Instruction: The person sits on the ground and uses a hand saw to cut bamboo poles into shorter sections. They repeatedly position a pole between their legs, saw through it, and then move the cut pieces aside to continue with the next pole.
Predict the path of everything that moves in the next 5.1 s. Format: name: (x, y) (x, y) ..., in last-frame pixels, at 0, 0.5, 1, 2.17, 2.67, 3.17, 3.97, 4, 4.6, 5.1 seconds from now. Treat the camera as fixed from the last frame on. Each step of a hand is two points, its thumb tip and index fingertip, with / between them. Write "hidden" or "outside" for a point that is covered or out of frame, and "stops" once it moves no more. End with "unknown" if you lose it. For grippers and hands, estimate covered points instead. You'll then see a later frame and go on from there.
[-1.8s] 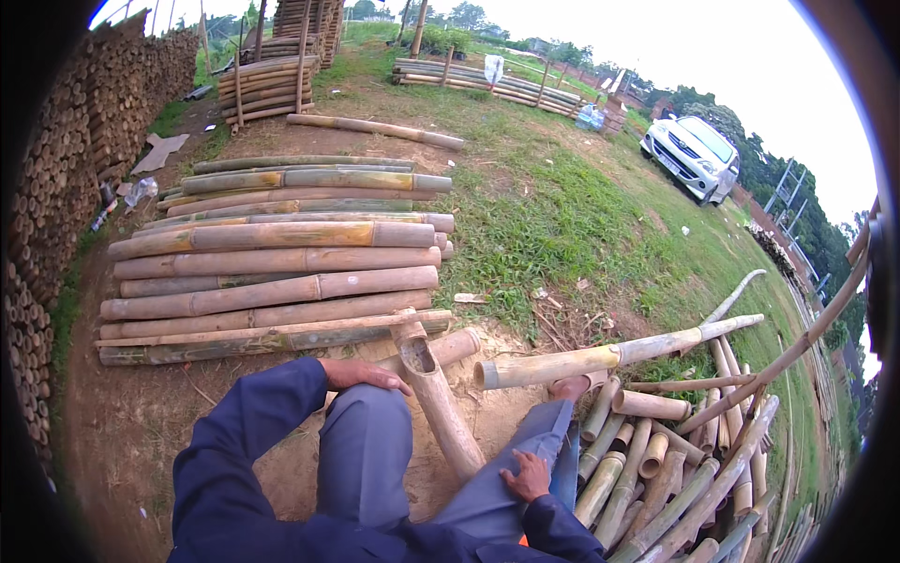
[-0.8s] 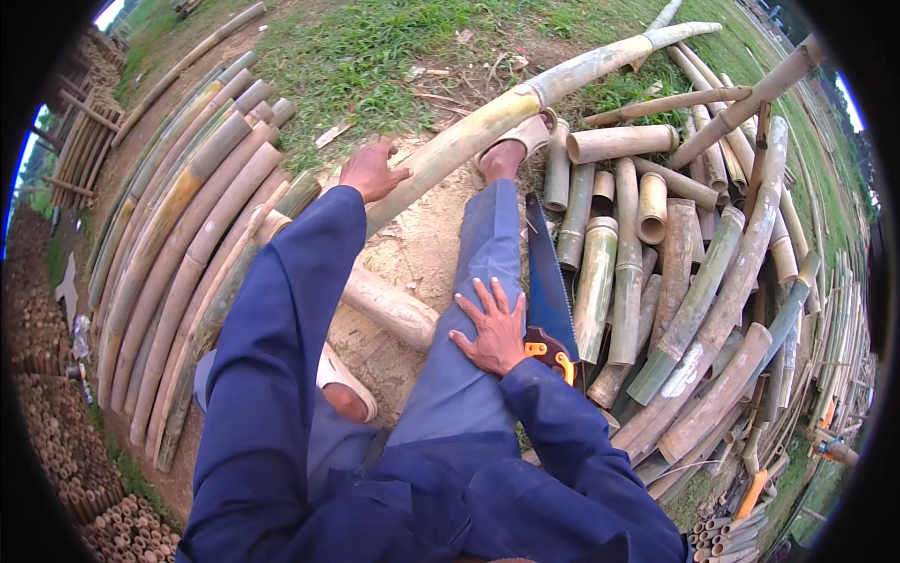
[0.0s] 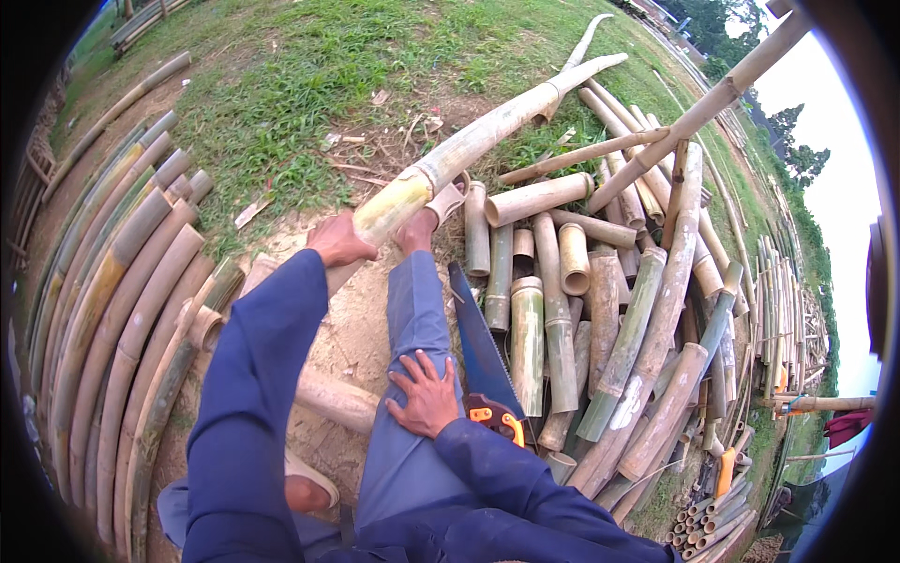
long green-yellow bamboo pole: (464, 148) (256, 331) (293, 333) (404, 213) (308, 277) (260, 361) (245, 423) (245, 422) (248, 410) (236, 431)
thin tan bamboo stick: (160, 366) (160, 366) (160, 366) (160, 366) (160, 366) (160, 366) (160, 366) (160, 366) (157, 468) (177, 490)
left hand: (371, 255)/(349, 224) (171, 487)/(150, 450) (185, 527)/(165, 499) (352, 303)/(321, 272) (233, 393)/(209, 353) (217, 446)/(197, 423) (223, 438)/(214, 428) (225, 439)/(217, 428) (226, 436)/(211, 424) (225, 477)/(206, 473)
right hand: (391, 402)/(395, 375) (397, 404)/(400, 374) (406, 401)/(406, 369) (391, 397)/(396, 370) (389, 401)/(394, 372) (398, 396)/(400, 367) (191, 350)/(173, 318) (189, 351)/(168, 321) (213, 390)/(208, 384) (241, 422)/(227, 415)

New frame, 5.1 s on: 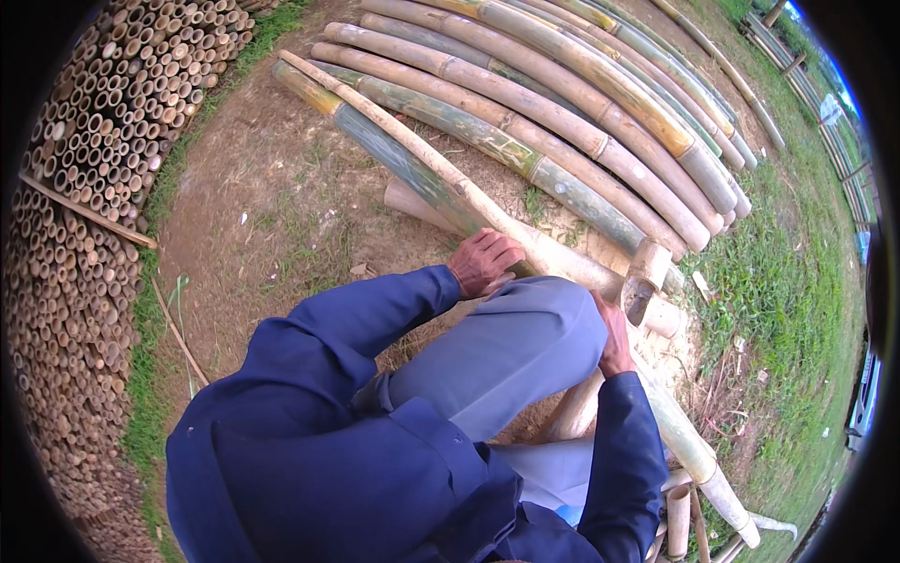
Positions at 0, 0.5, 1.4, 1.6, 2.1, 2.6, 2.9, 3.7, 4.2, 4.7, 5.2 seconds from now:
long green-yellow bamboo pole: (626, 359) (629, 395) (646, 379) (648, 383) (618, 341) (626, 341) (617, 345) (633, 350) (642, 349) stops
thin tan bamboo stick: (453, 176) (456, 215) (473, 201) (475, 195) (463, 180) (456, 169) (458, 174) (493, 196) (537, 208) (537, 204) (503, 179)
hand saw with orange handle: (570, 515) (570, 515) (570, 515) (570, 515) (570, 515) (570, 515) (570, 515) (574, 511) (577, 509) (574, 508) (649, 487)
left hand: (511, 275)/(520, 255) (506, 286)/(524, 271) (520, 276)/(542, 238) (518, 274)/(543, 237) (517, 267)/(548, 221) (521, 249)/(552, 200) (517, 248)/(546, 204) (549, 266)/(578, 249) (541, 261)/(573, 234) (534, 256)/(569, 225) (534, 264)/(573, 229)
right hand: (580, 315)/(587, 299) (585, 349)/(584, 327) (598, 328)/(596, 314) (603, 325)/(601, 309) (593, 318)/(607, 296) (585, 299)/(602, 283) (572, 324)/(603, 284) (593, 314)/(607, 272) (535, 521)/(547, 522) (517, 517)/(527, 516) (588, 528)/(606, 523)

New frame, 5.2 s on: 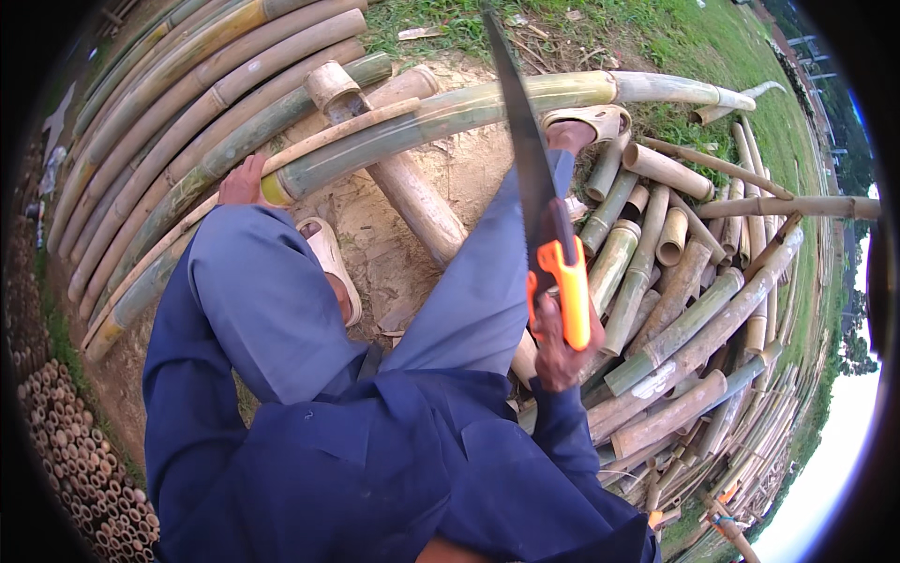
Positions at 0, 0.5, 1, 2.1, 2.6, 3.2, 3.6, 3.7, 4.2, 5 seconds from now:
long green-yellow bamboo pole: (422, 122) (426, 125) (426, 126) (428, 133) (430, 132) (427, 129) (423, 127) (423, 126) (400, 133) (430, 124)
thin tan bamboo stick: (225, 194) (228, 193) (230, 191) (234, 192) (233, 190) (236, 184) (234, 182) (231, 178) (220, 170) (220, 170)
hand saw with orange handle: (541, 197) (456, 167) (459, 171) (475, 224) (460, 172) (448, 152) (454, 152) (446, 151) (445, 149) (458, 156)
left hand: (279, 207)/(263, 157) (280, 208)/(264, 160) (279, 208)/(264, 161) (279, 212)/(264, 165) (280, 210)/(266, 166) (275, 208)/(260, 159) (279, 210)/(262, 158) (280, 200)/(259, 156) (266, 190)/(247, 150) (278, 214)/(260, 173)
right hand: (544, 297)/(556, 270) (475, 258)/(481, 251) (478, 258)/(482, 251) (483, 278)/(485, 261) (479, 253)/(481, 249) (464, 235)/(469, 233) (475, 247)/(475, 241) (471, 238)/(471, 230) (474, 240)/(475, 228) (484, 256)/(487, 254)

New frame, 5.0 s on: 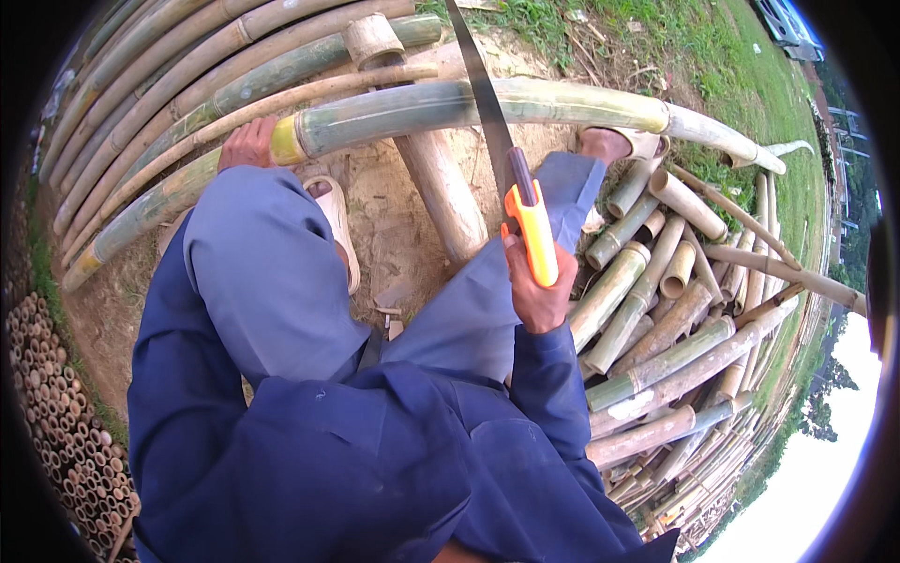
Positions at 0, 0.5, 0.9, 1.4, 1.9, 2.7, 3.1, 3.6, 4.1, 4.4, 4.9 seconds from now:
hand saw with orange handle: (510, 158) (504, 174) (498, 139) (510, 192) (507, 153) (518, 231) (523, 254) (524, 247) (514, 215) (522, 244) (527, 269)
left hand: (288, 168)/(275, 120) (285, 163)/(271, 119) (290, 164)/(275, 122) (289, 165)/(273, 125) (292, 162)/(280, 120) (273, 125)/(267, 117) (276, 131)/(267, 123) (276, 125)/(263, 124) stops
right hand: (510, 264)/(512, 261) (506, 273)/(508, 269) (503, 250)/(505, 248) (510, 276)/(512, 273) (512, 247)/(514, 237) (517, 297)/(521, 279) (525, 319)/(529, 306) (527, 308)/(526, 301) (516, 286)/(519, 277) (524, 319)/(528, 304) (530, 334)/(537, 311)

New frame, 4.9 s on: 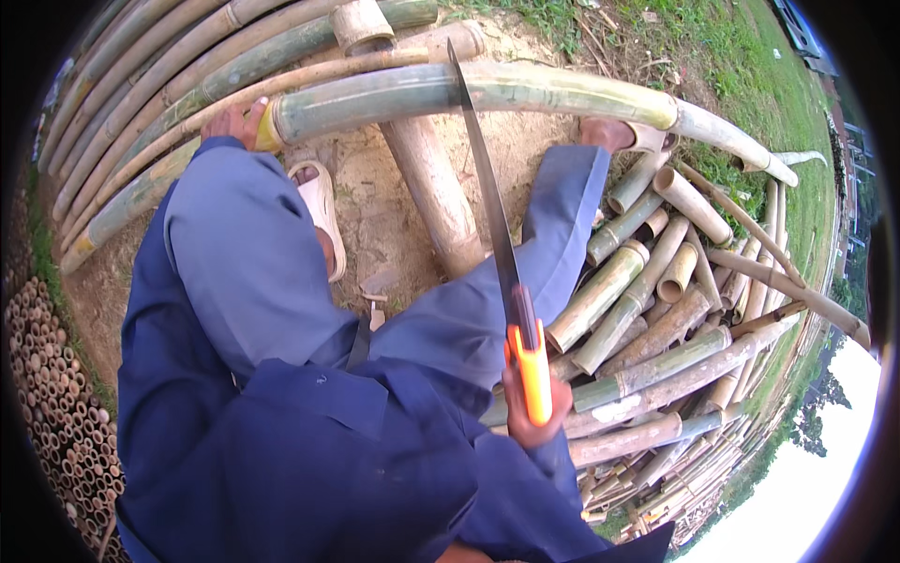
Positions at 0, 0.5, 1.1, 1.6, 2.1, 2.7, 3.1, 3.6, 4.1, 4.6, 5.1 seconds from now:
long green-yellow bamboo pole: (456, 87) (453, 86) (458, 76) (456, 72) (461, 97) (461, 105) stops
hand saw with orange handle: (508, 270) (506, 269) (485, 145) (488, 115) (482, 128) (498, 243) (495, 216) (504, 232) (500, 259) stops
left hand: (264, 108)/(247, 103) (261, 106)/(253, 102) (258, 97)/(262, 92) (261, 93)/(267, 87) (265, 126)/(252, 116) (267, 132)/(255, 115) (258, 134)/(246, 118) (253, 136)/(242, 119) (251, 144)/(239, 127) (247, 145)/(236, 128) (255, 149)/(243, 132)
right hand: (505, 339)/(516, 314) (507, 335)/(518, 306) (490, 241)/(495, 239) (490, 211)/(494, 214) (482, 233)/(486, 228) (496, 313)/(506, 287) (492, 298)/(498, 285) (497, 317)/(504, 298) (495, 330)/(506, 306) (499, 333)/(507, 311) (502, 337)/(509, 316)

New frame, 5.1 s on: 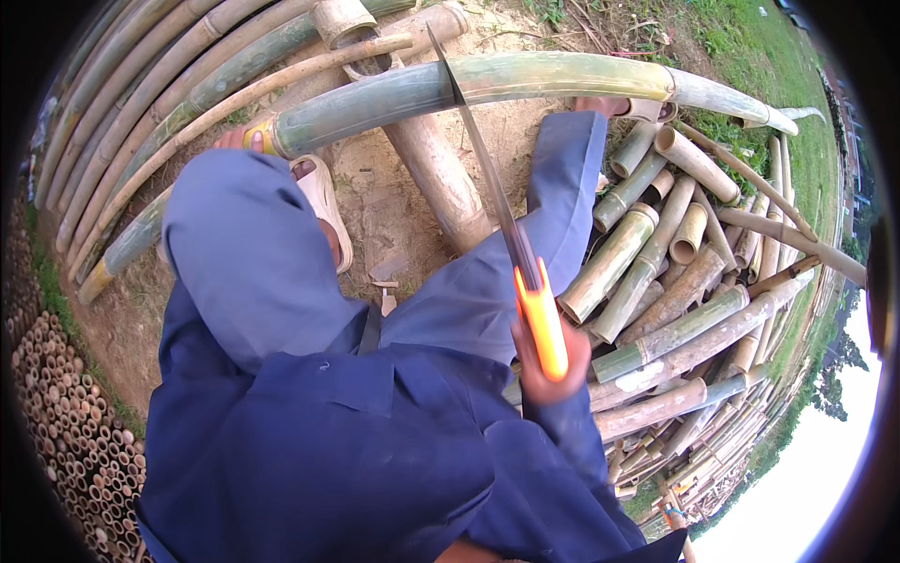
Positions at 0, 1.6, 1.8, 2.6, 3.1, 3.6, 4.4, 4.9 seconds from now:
long green-yellow bamboo pole: (447, 84) (446, 89) (446, 83) (435, 52) (290, 132) (282, 144) (263, 117) (262, 121)
hand saw with orange handle: (509, 225) (478, 148) (466, 118) (480, 123) (492, 147) (544, 140) (451, 159) (455, 133)
left hand: (249, 150)/(235, 135) (260, 151)/(245, 137) (258, 141)/(243, 130) (238, 114)/(253, 92) (256, 141)/(261, 123) (249, 158)/(239, 135) (248, 150)/(228, 105) (249, 153)/(231, 110)
right hand: (515, 306)/(521, 284) (503, 294)/(508, 281) (494, 270)/(500, 263) (493, 210)/(499, 202) (505, 225)/(506, 213) (537, 227)/(537, 221) (435, 231)/(436, 244) (435, 192)/(431, 209)

